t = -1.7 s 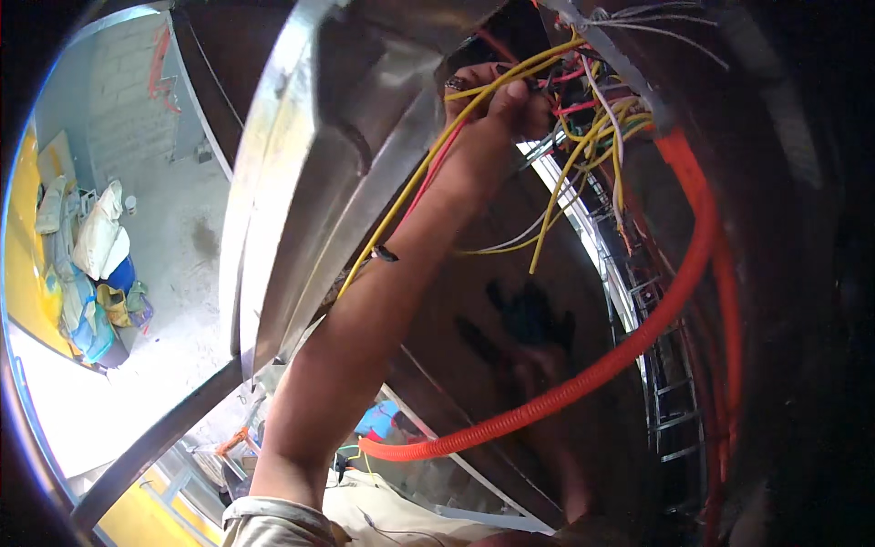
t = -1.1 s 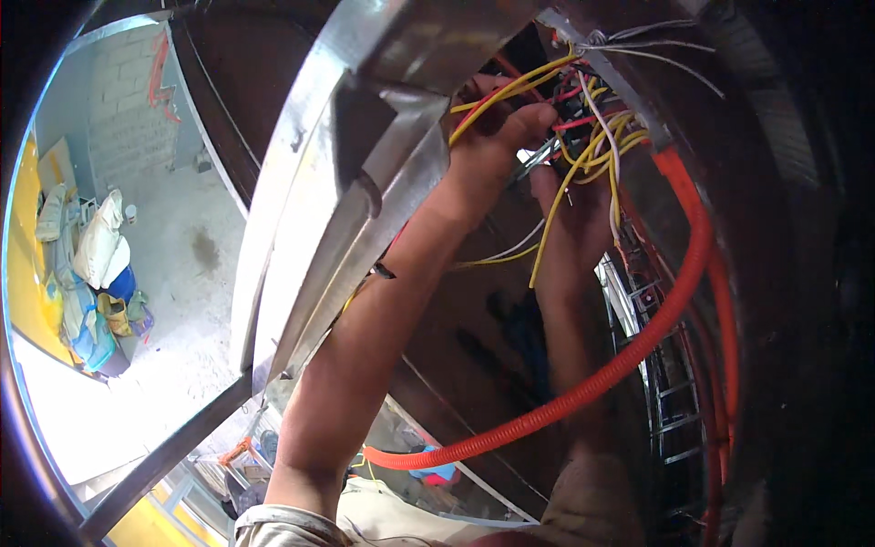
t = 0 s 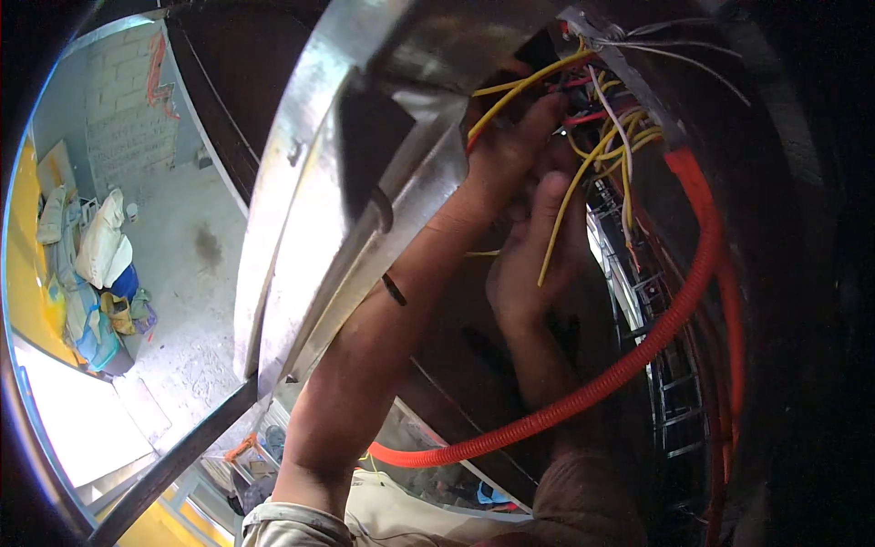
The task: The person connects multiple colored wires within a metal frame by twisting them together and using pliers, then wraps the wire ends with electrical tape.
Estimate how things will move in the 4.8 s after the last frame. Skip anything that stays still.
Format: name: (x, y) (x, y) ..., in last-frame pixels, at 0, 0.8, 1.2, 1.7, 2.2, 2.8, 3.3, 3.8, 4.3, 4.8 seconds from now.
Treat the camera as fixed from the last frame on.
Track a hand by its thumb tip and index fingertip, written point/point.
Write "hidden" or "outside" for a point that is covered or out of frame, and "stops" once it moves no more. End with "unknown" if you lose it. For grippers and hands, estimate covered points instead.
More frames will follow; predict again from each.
bundle of colored wires: (602, 123) (615, 124) (620, 126) (611, 127) (605, 120) (610, 127) (613, 122) (610, 115) (612, 118) (611, 123)
left hand: (573, 102)/(537, 78) (589, 125)/(576, 99) (568, 147)/(571, 121) (565, 153)/(578, 132) (564, 141)/(571, 129) (593, 118)/(597, 98) (588, 108)/(590, 72) (593, 91)/(587, 63) (604, 114)/(585, 65) (584, 102)/(571, 94)
right hand: (536, 176)/(554, 148) (594, 134)/(556, 108) (631, 137)/(585, 91) (622, 138)/(589, 100) (615, 154)/(574, 133) (607, 148)/(636, 127) (583, 118)/(636, 112) (584, 95)/(625, 103) (576, 177)/(630, 149) (614, 158)/(644, 141)

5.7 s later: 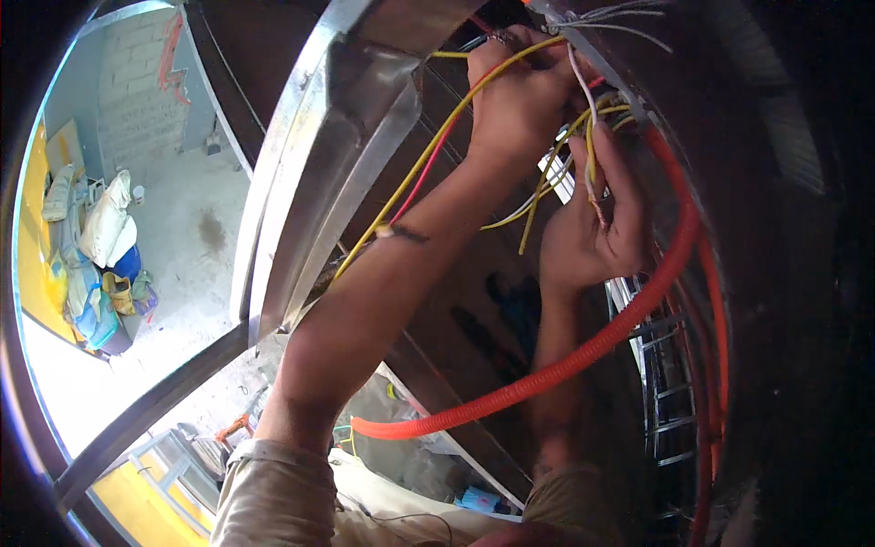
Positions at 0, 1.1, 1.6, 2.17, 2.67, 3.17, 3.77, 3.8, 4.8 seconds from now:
bundle of colored wires: (588, 104) (590, 110) (592, 114) (589, 113) (592, 118) (584, 79) (592, 116) (589, 117) (589, 123)
left hand: (589, 58)/(571, 61) (582, 76)/(560, 65) (577, 78)/(557, 62) (544, 117)/(524, 75) (581, 120)/(579, 106) (575, 129)/(563, 118) (566, 133)/(567, 113) (567, 135)/(568, 114) (562, 154)/(570, 133)
right hand: (579, 143)/(602, 126) (617, 187)/(615, 152) (611, 193)/(565, 177) (599, 181)/(560, 169) (606, 175)/(568, 161) (665, 163)/(630, 170) (577, 155)/(585, 141) (557, 155)/(589, 143) (578, 157)/(609, 137)

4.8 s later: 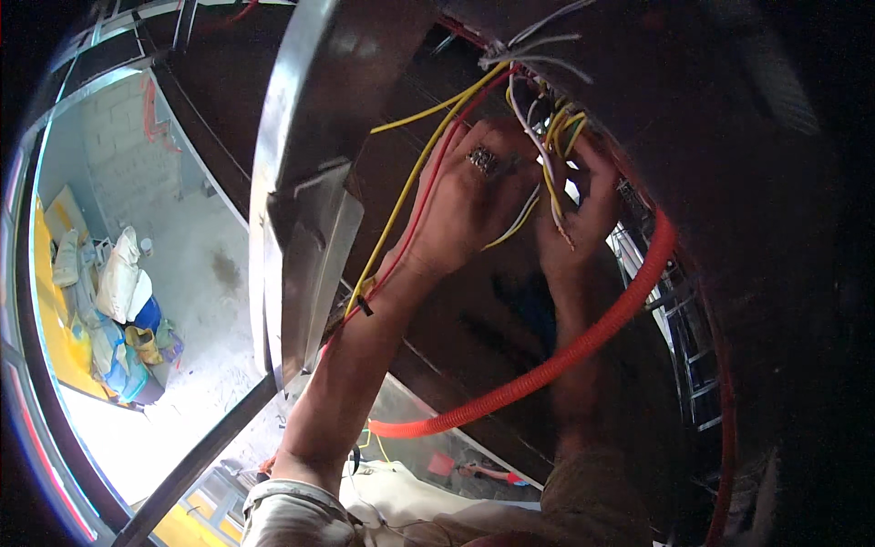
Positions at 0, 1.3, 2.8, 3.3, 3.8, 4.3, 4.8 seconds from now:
bundle of colored wires: (552, 129) (547, 139) (508, 127) (540, 129) stops
left hand: (529, 168)/(533, 147) (521, 167)/(523, 143) (524, 132)/(490, 133) (561, 148)/(522, 135) (536, 303)/(506, 227) (484, 310)/(496, 282) (524, 160)/(517, 139)
right hand: (550, 162)/(577, 136) (519, 134)/(536, 118) (540, 127)/(536, 135) (568, 141)/(556, 118) (512, 130)/(543, 112) (496, 236)/(506, 218) (489, 188)/(515, 138)

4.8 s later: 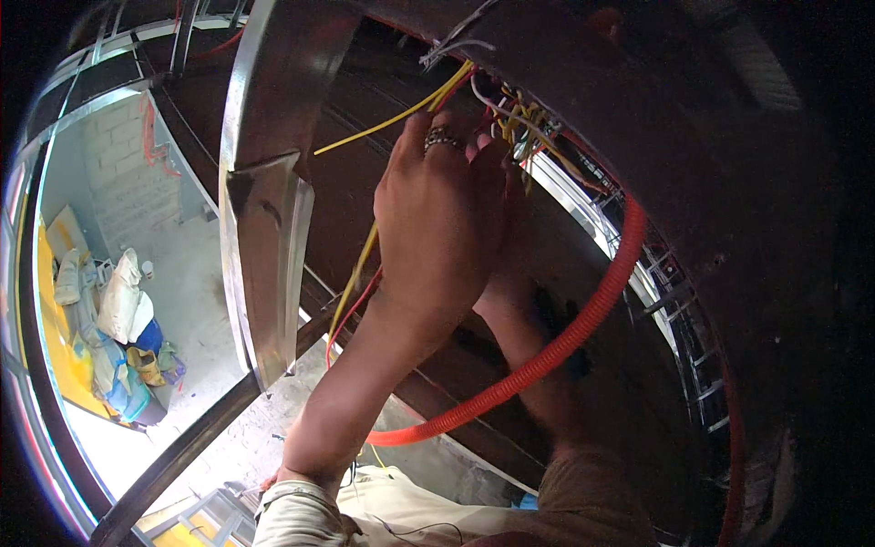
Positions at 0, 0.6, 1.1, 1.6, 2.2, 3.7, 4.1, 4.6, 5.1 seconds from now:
left hand: (491, 153)/(483, 134) (484, 126)/(490, 108) (477, 128)/(479, 114) (453, 399)/(460, 395) (447, 396)/(441, 394) (446, 395)/(446, 390) (449, 398)/(439, 395) stops
right hand: (465, 187)/(488, 137) (497, 117)/(489, 110) (492, 132)/(482, 115) (491, 332)/(477, 325) (563, 403)/(566, 396) (533, 433)/(537, 422) stops

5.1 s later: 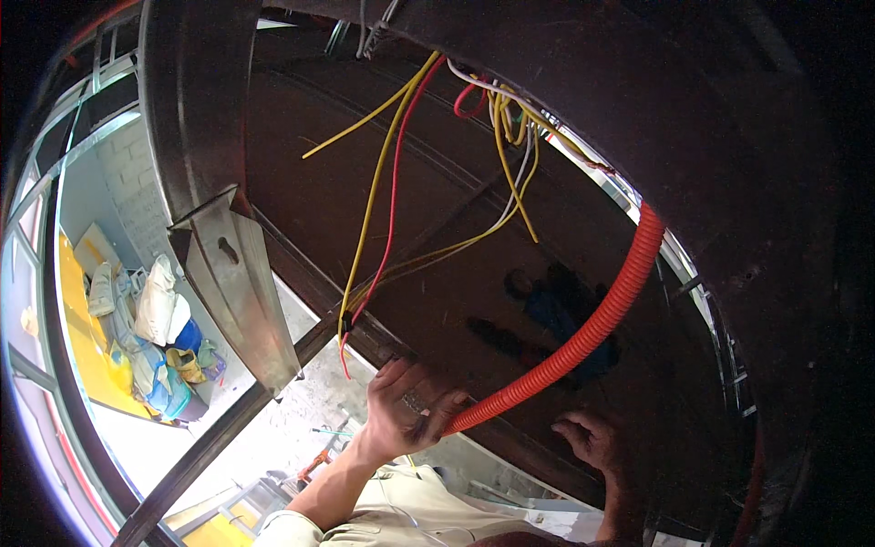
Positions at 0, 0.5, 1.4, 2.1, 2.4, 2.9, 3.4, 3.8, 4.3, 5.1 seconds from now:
red-handled pliers: (509, 342) (509, 342) (509, 342) (509, 342) (509, 342) (509, 342) (509, 342) (509, 342) (509, 342) (607, 334)
left hand: (465, 392)/(450, 394) (465, 393)/(451, 391) (464, 388)/(446, 395) (458, 393)/(455, 387) (458, 395)/(455, 392) (464, 391)/(448, 397) (461, 401)/(444, 403) (455, 373)/(462, 363) (462, 367)/(468, 357) (534, 106)/(548, 138)
right hand: (555, 427)/(563, 419) (554, 429)/(564, 423) (557, 426)/(562, 418) (558, 427)/(566, 417) (560, 423)/(569, 417) (558, 423)/(565, 416) (584, 390)/(595, 364) (582, 402)/(594, 371) (580, 376)/(571, 342) (623, 369)/(608, 331)

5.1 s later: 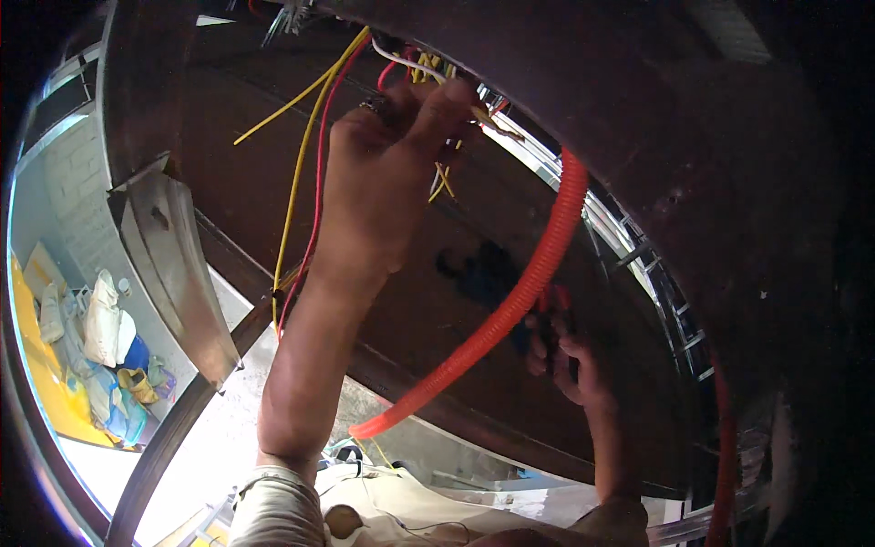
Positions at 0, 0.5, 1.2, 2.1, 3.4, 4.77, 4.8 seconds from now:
twisted white and yellow wire pair: (473, 109) (467, 119) (463, 124) stops
red-handled pliers: (547, 304) (564, 274) (556, 261) (549, 211) (549, 207) (544, 205) (541, 202)
left hand: (461, 79)/(475, 111) (464, 100)/(470, 117) (455, 105)/(468, 109) stops
right hand: (568, 339)/(548, 304) (548, 287)/(542, 266) (561, 305)/(561, 275) (579, 272)/(598, 197) (601, 271)/(608, 193) (574, 272)/(582, 226) (572, 274)/(578, 230)

